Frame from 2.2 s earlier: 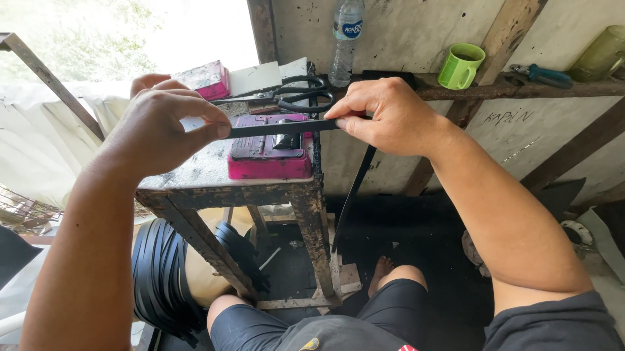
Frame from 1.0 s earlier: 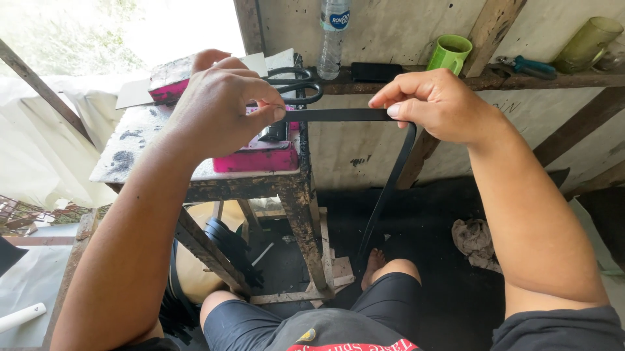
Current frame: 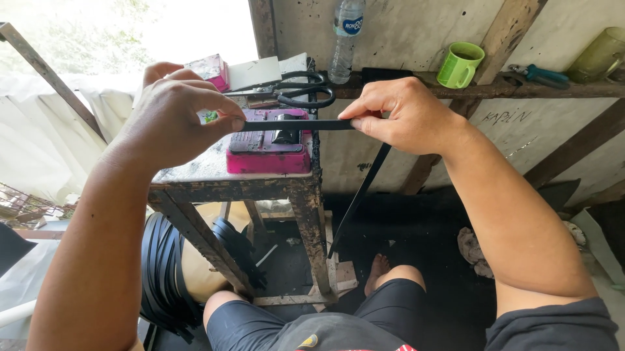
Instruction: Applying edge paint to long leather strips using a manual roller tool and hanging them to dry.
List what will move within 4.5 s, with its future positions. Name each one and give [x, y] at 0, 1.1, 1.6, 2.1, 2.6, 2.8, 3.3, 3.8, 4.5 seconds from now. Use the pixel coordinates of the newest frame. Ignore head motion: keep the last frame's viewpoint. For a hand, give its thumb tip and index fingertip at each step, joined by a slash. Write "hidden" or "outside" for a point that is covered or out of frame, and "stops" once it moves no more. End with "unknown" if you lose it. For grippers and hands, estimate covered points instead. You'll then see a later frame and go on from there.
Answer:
long black leather strip: [426, 154] [434, 160] [447, 156] [478, 154] [497, 151] [496, 154] [472, 180] [478, 168] [575, 115]
left hand: [245, 121]/[246, 118] [278, 121]/[280, 123] [281, 121]/[282, 123] [302, 123]/[303, 122] [325, 123]/[327, 124] [329, 126]/[331, 128] [328, 131]/[330, 132] [391, 117]/[395, 118] [594, 64]/[569, 69]
right hand: [356, 122]/[341, 119] [408, 121]/[395, 115] [431, 121]/[418, 115] [457, 118]/[446, 112] [493, 119]/[477, 113] [496, 121]/[479, 114] [464, 143]/[447, 137] [460, 147]/[451, 140] [579, 139]/[562, 123]

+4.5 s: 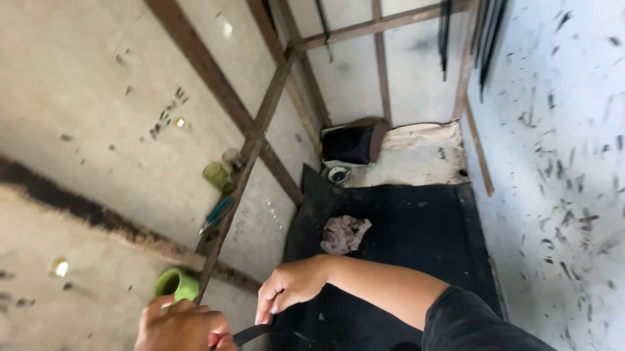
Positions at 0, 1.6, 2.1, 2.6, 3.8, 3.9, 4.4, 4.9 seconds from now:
long black leather strip: [256, 332] [407, 118] [446, 54] outside outside outside outside outside
right hand: [274, 312]/[259, 321] [408, 33]/[405, 24] outside outside outside outside outside outside

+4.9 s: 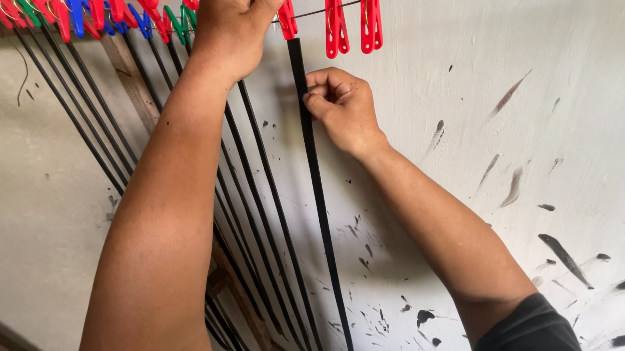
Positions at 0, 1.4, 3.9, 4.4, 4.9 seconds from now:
long black leather strip: [320, 205] [314, 199] [314, 285] hidden hidden
red clothespin: [287, 18] [273, 22] hidden hidden hidden
left hand: outside/[238, 12] outside/[206, 22] unknown
right hand: [309, 97]/[303, 88] [297, 88]/[285, 46] outside outside outside

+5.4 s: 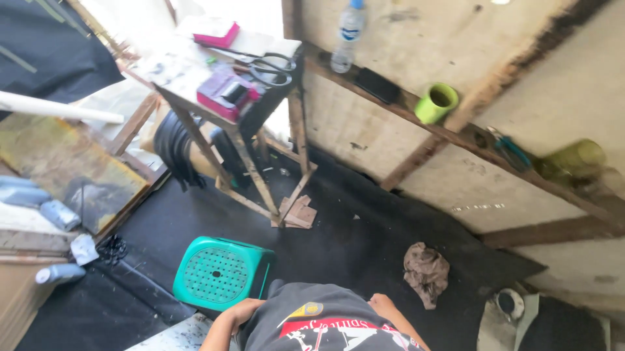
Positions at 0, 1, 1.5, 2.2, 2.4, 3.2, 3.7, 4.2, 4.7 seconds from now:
long black leather strip: hidden hidden hidden hidden hidden hidden [161, 130] [149, 133] [162, 151]
left hand: [272, 302]/[275, 309] [245, 256]/[247, 260] [225, 228]/[226, 231] [184, 192]/[182, 187] [186, 189]/[184, 186] [168, 139]/[165, 135] [165, 141]/[162, 140] [148, 138]/[155, 134] [142, 132]/[151, 128]

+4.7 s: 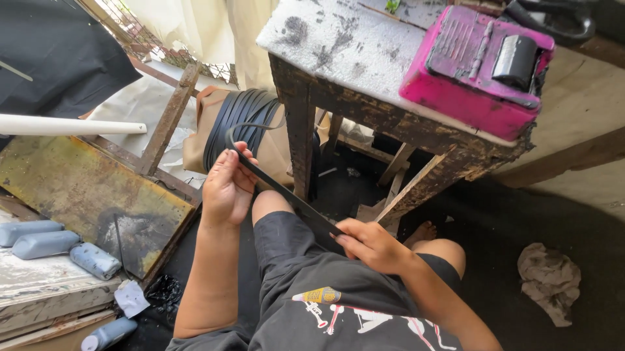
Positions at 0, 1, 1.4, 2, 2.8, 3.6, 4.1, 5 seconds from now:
long black leather strip: [269, 181] [297, 196] [289, 211] [407, 250] [257, 79] [228, 10] [222, 13] [389, 1]
left hand: [232, 153]/[243, 145] [164, 128]/[175, 117] [122, 171]/[129, 170] [402, 256]/[401, 253] [288, 92]/[302, 67] outside outside [436, 15]/[440, 4]
right hand: [341, 235]/[334, 240] [456, 282]/[453, 287] [469, 272]/[466, 265] [419, 259]/[417, 246] [538, 148]/[534, 126] [548, 42]/[527, 27] [551, 32]/[530, 17] [566, 22]/[547, 2]

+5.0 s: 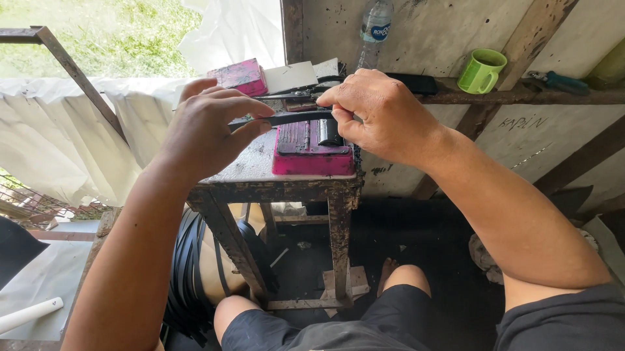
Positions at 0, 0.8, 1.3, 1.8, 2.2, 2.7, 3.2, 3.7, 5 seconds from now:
long black leather strip: [237, 125] [227, 126] [229, 126] [232, 129] [182, 137] [201, 132] [199, 131] [185, 135] [243, 132]
left hand: [270, 123]/[273, 115] [258, 119]/[261, 120] [263, 122]/[264, 123] [266, 127]/[265, 128] [296, 124]/[297, 130] [331, 126]/[330, 127] [331, 119]/[330, 119] [299, 136]/[299, 121] [279, 139]/[282, 122]
right hand: [336, 107]/[320, 101] [332, 111]/[316, 101] [328, 125]/[316, 120] [329, 125]/[317, 125] [359, 127]/[350, 127] [392, 124]/[384, 125] [345, 117]/[332, 114] [368, 113]/[353, 114] [352, 115]/[339, 114]

